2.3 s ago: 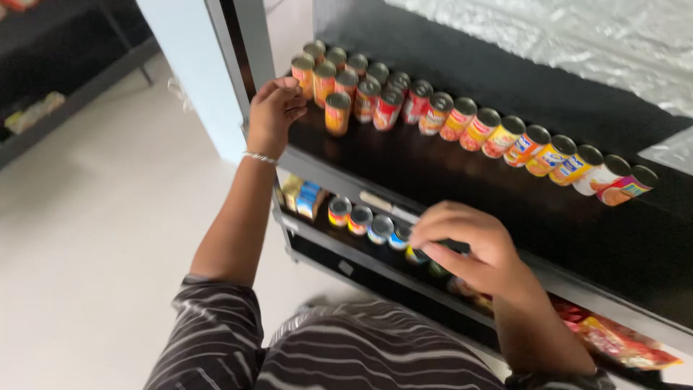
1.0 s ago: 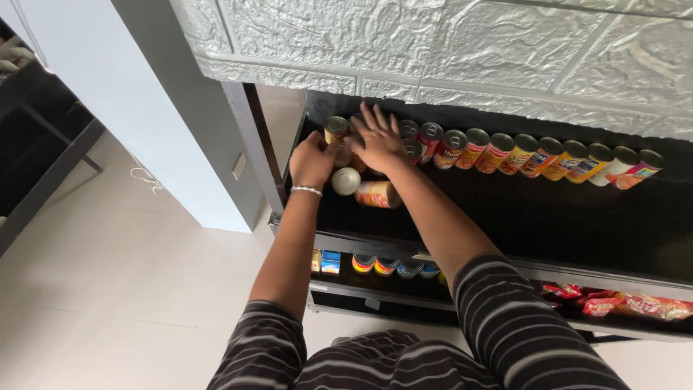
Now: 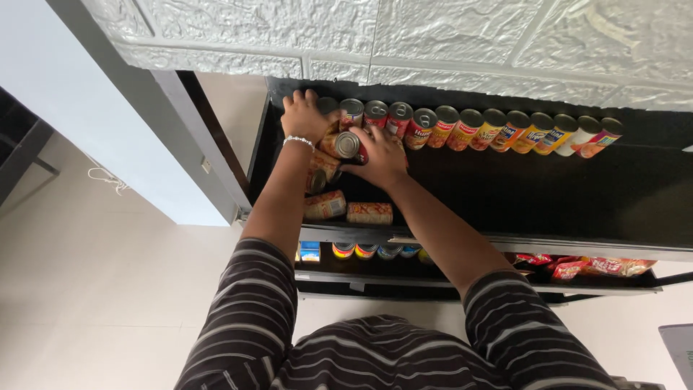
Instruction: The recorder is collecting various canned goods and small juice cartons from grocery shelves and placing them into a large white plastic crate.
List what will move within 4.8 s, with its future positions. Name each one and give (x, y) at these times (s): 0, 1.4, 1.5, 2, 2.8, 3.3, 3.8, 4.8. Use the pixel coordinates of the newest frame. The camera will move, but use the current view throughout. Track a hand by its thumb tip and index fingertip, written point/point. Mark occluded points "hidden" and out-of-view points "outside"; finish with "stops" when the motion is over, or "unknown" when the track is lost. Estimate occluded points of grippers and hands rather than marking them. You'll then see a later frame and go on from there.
cream and orange can: hidden (473, 244) (546, 299) outside outside hidden hidden hidden
orange labeled can: (327, 112) (450, 255) (515, 305) hidden hidden hidden hidden hidden
cream and orange pork and beans can: (342, 145) (654, 351) outside outside outside hidden hidden hidden
bean can with green and red label: hidden (615, 382) outside outside hidden hidden hidden hidden
left hand: (341, 112)/(307, 94) (458, 237)/(465, 215) (533, 296)/(538, 265) outside outside (657, 289)/(678, 273) (448, 136)/(450, 90) (444, 143)/(436, 113)
right hand: (342, 171)/(353, 127) (663, 387)/(675, 359) outside outside outside outside (466, 139)/(484, 100) (444, 137)/(459, 108)

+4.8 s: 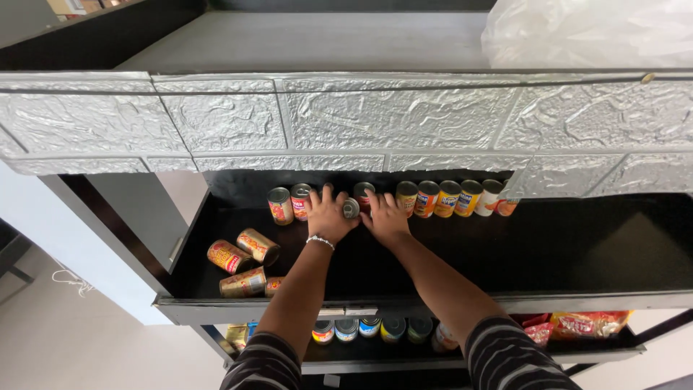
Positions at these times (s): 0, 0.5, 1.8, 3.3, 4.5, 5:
yellow and red bean can: (364, 196) (362, 199) (395, 204) outside outside outside
yellow and red bean can: hidden hidden (397, 229) hidden hidden outside
red and white pull-tab can: (349, 208) (347, 212) (353, 210) outside outside outside
left hand: (357, 221)/(346, 196) (358, 228)/(344, 197) (357, 223)/(341, 203) outside outside outside
right hand: (361, 215)/(368, 190) (362, 217)/(366, 194) (392, 215)/(413, 189) outside outside outside

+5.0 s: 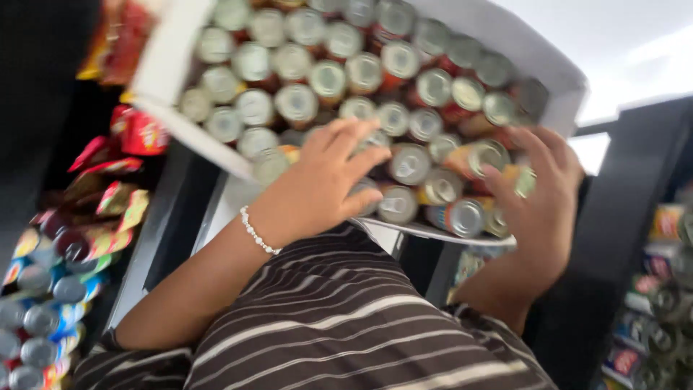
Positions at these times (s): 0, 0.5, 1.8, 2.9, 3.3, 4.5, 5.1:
yellow can with blue lettering: outside outside outside outside outside (448, 166) (292, 75)
yellow can with blue lettering: outside outside outside hidden hidden hidden (313, 116)
orange can with blue lettering: hidden outside outside outside outside (225, 125) (237, 151)
yellow can with red print: hidden outside outside hidden hidden hidden (193, 124)
left hand: (376, 197)/(380, 148) (46, 368)/(39, 345) outside outside outside (226, 137)/(226, 95) (148, 111)/(130, 75)
right hand: (483, 173)/(508, 135) (178, 341)/(166, 333) outside outside outside (440, 202)/(489, 137) (305, 116)/(306, 24)

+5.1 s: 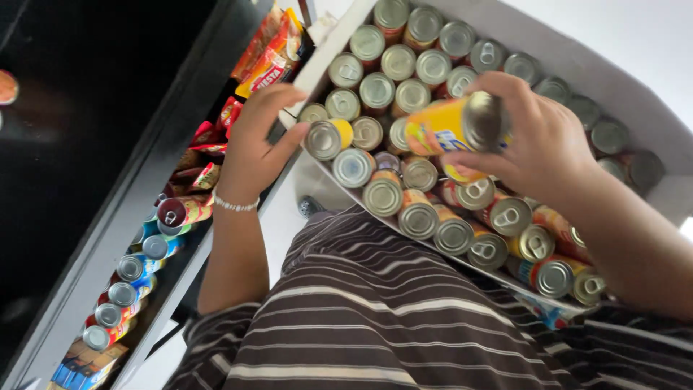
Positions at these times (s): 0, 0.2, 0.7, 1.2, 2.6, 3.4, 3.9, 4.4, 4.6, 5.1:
white can with orange picture: outside outside outside outside outside outside (292, 149) (346, 112) stops
purple and orange can: outside outside outside outside (18, 74) (1, 153) (379, 139) (371, 149) stops
yellow can with blue lettering: (453, 126) (379, 94) (275, 107) (294, 103) (294, 103) (294, 103) (294, 103) (294, 103) (294, 103) hidden
yellow can with blue lettering: (466, 168) (410, 134) (360, 123) hidden hidden hidden hidden hidden hidden hidden
left hand: (314, 134)/(310, 102) (278, 153)/(274, 133) (258, 175)/(257, 162) (272, 170)/(272, 160) (6, 123)/outside outside (283, 196)/(274, 145) (338, 140)/(341, 112) (317, 163)/(317, 139) (176, 274)/(163, 263)
right hand: (452, 163)/(483, 85) (384, 132)/(399, 56) (301, 113)/(284, 88) (296, 73)/(297, 64) (36, 104)/(5, 54) (36, 192)/outside (376, 179)/(377, 99) (384, 176)/(363, 121) (394, 174)/(370, 104) (358, 155)/(309, 108)

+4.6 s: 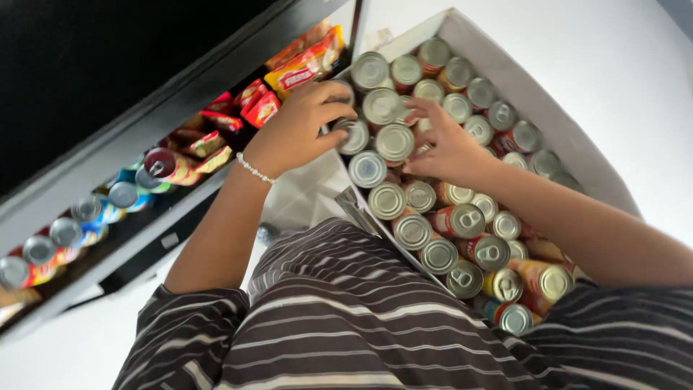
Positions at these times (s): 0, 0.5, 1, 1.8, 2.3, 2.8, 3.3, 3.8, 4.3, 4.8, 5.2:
left hand: (344, 139)/(351, 117) (170, 199)/(163, 182) outside outside outside outside outside outside outside outside outside
right hand: (407, 173)/(405, 105) (390, 136)/(365, 78) outside outside outside outside outside outside outside outside outside

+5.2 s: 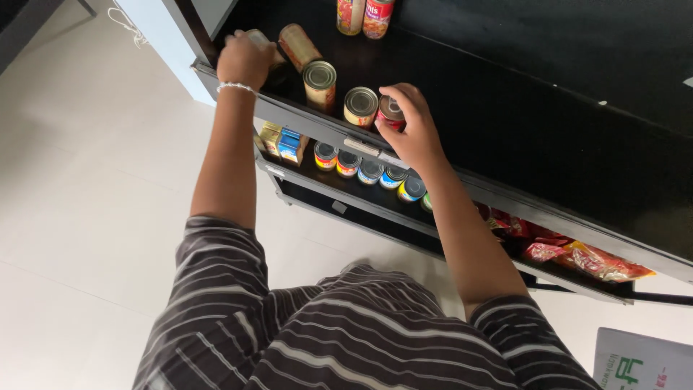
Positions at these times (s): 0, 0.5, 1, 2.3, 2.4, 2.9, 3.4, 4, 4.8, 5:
cream and orange pork and beans can: (361, 107) (361, 107) (361, 105) outside outside outside outside outside outside outside
cream and orange pork and beans can: (319, 85) (319, 85) (319, 79) (591, 333) (651, 386) outside outside outside outside outside
orange bean can with red logo: (263, 50) (288, 71) hidden hidden hidden hidden hidden hidden hidden hidden
red Hunt's pull-tab can: (391, 113) (393, 113) (386, 110) hidden hidden hidden hidden hidden hidden outside
left hand: (271, 43)/(244, 25) (298, 76)/(283, 65) (332, 95)/(320, 52) (599, 356)/(628, 332) outside outside outside outside outside outside
right hand: (379, 122)/(383, 89) (379, 121)/(383, 93) (358, 124)/(376, 74) outside outside outside outside outside outside outside

